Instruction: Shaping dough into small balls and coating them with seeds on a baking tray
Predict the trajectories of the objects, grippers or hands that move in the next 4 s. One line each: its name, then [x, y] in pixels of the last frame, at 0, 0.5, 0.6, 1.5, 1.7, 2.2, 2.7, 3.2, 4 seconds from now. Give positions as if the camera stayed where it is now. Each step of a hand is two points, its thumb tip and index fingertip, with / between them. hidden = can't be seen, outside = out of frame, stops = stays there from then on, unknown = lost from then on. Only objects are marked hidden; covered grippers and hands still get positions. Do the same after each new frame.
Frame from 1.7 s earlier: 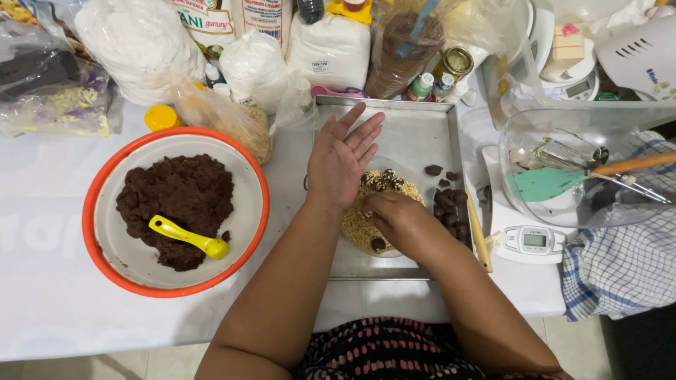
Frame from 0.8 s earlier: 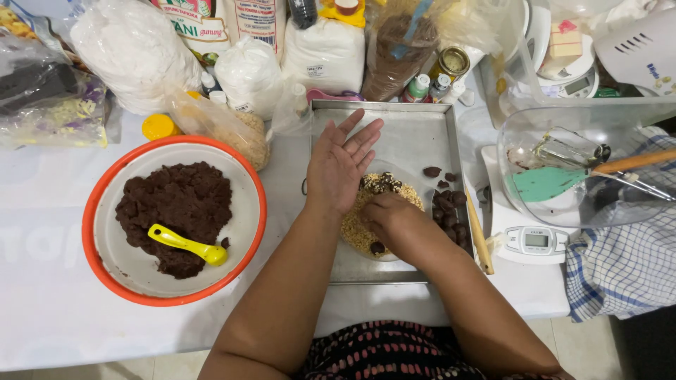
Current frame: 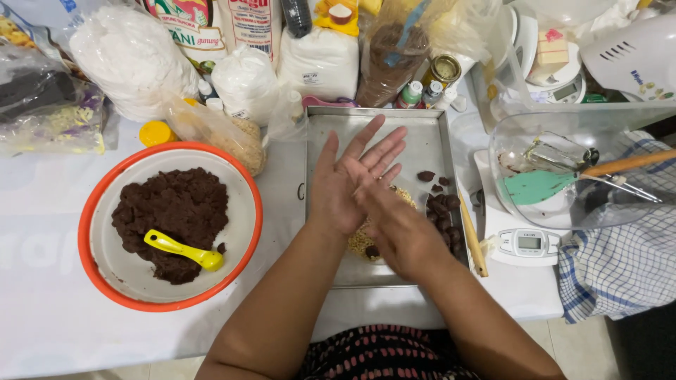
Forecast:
seed-coated chocolate dough ball: hidden hidden [363, 188] hidden hidden hidden [364, 195] [391, 210] hidden
left hand: [329, 132]/[381, 116] [354, 139]/[407, 133] [334, 133]/[384, 118] [350, 141]/[397, 133] [320, 130]/[365, 113] [330, 148]/[378, 137] [335, 152]/[385, 141] [311, 146]/[358, 127] [307, 146]/[353, 126]
right hand: [365, 230]/[357, 192] [354, 226]/[349, 187] [366, 221]/[362, 185] [348, 221]/[343, 178] [357, 213]/[346, 175] [346, 235]/[336, 194] [362, 203]/[358, 180] [398, 204]/[395, 194] [364, 229]/[358, 218]

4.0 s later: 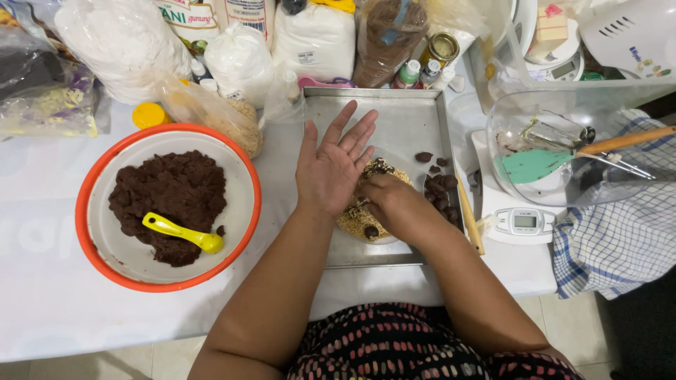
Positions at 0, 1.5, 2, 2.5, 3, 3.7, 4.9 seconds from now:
seed-coated chocolate dough ball: [362, 201] [367, 201] [369, 199] [375, 197] hidden hidden [358, 180]
left hand: [306, 122]/[353, 102] [309, 121]/[355, 103] [308, 122]/[355, 103] [311, 123]/[358, 105] [321, 129]/[373, 112] [330, 129]/[380, 115] [318, 125]/[371, 105]
right hand: [364, 207]/[358, 196] [367, 207]/[363, 194] [372, 209]/[370, 194] [374, 202]/[365, 189] [338, 224]/[326, 192] [339, 223]/[328, 192] [354, 191]/[352, 157]

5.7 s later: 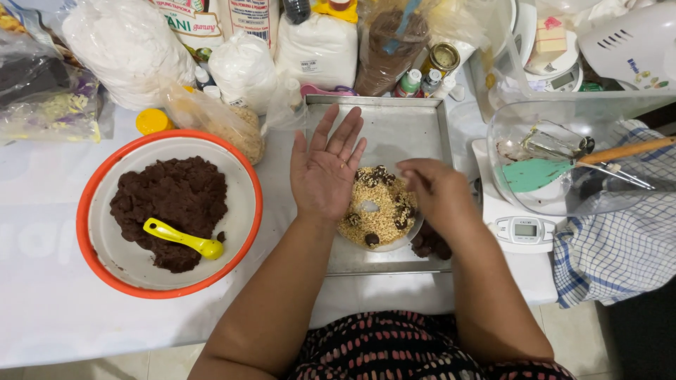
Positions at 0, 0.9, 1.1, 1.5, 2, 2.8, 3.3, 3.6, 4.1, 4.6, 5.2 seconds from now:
right hand: [408, 174]/[399, 165] [378, 217]/[373, 200] [376, 220]/[367, 208] [378, 215]/[369, 200] [377, 213]/[371, 188] [374, 202]/[371, 196] [378, 203]/[369, 194] [375, 211]/[369, 194] [383, 202]/[379, 196] [377, 202]/[368, 200] [371, 201]/[365, 196]

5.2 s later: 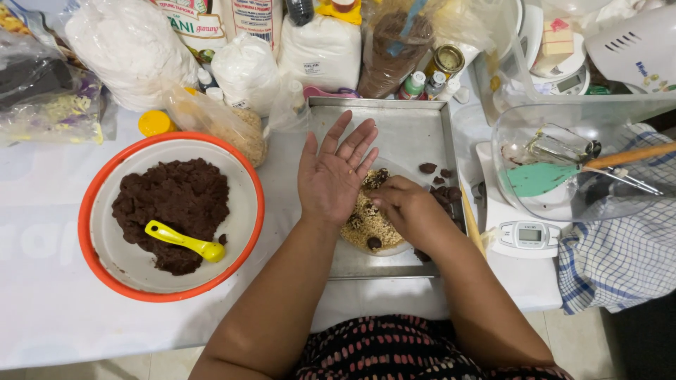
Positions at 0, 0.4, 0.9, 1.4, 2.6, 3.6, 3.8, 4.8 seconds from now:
seed-coated chocolate dough ball: [371, 208] [370, 207] [369, 206] hidden [373, 207] [362, 181] [361, 182] [354, 189]
left hand: [307, 134]/[349, 113] [307, 134]/[349, 113] [308, 133]/[349, 113] [309, 132]/[351, 112] [313, 132]/[353, 114] [328, 135]/[377, 119] [333, 138]/[385, 124] [317, 134]/[367, 116]
right hand: [374, 203]/[368, 198] [372, 217]/[366, 206] [369, 212]/[365, 200] [374, 208]/[370, 196] [370, 216]/[362, 201] [361, 212]/[358, 174] [346, 235]/[336, 200] [377, 210]/[364, 173]

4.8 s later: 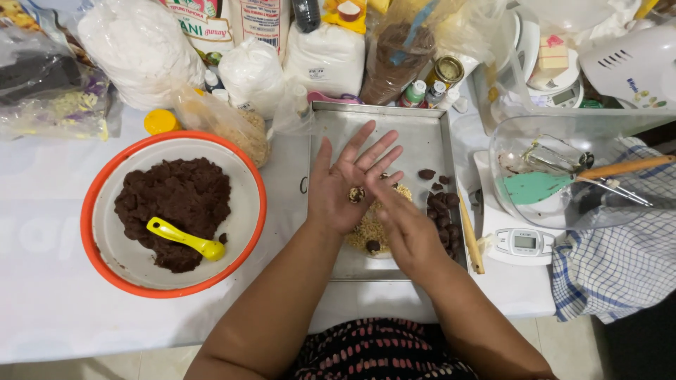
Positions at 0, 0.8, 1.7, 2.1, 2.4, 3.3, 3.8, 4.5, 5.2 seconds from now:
seed-coated chocolate dough ball: [356, 194] [411, 221] hidden hidden hidden hidden hidden hidden hidden
right hand: [379, 214]/[367, 178] [418, 202]/[406, 194] [382, 221]/[373, 205] [395, 209]/[391, 197] [384, 209]/[380, 202] [381, 220]/[374, 209] [386, 218]/[379, 203] stops

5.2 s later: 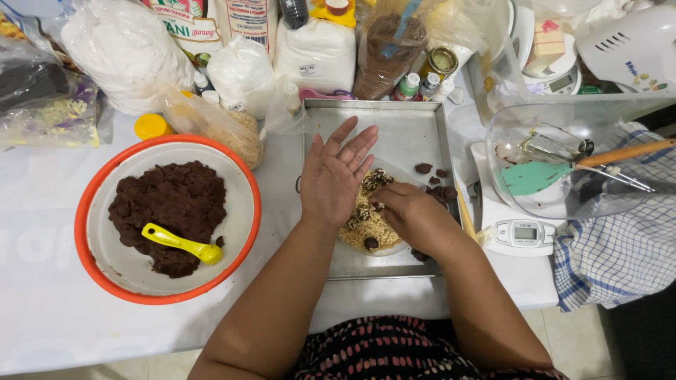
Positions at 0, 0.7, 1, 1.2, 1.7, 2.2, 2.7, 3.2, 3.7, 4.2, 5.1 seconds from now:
left hand: [314, 135]/[354, 118] [313, 136]/[355, 118] [315, 134]/[355, 117] [313, 135]/[355, 118] [313, 135]/[354, 117] [314, 135]/[355, 117] [315, 135]/[354, 118] [321, 143]/[359, 125] [316, 160]/[357, 139] [325, 159]/[363, 139] [331, 154]/[376, 136]
right hand: [378, 212]/[370, 197] [374, 215]/[369, 200] [374, 213]/[370, 195] [376, 212]/[369, 198] [379, 210]/[372, 197] [378, 211]/[371, 198] [393, 204]/[387, 199] [393, 205]/[377, 200] [374, 207]/[373, 204] [389, 207]/[380, 196] [360, 243]/[348, 203]

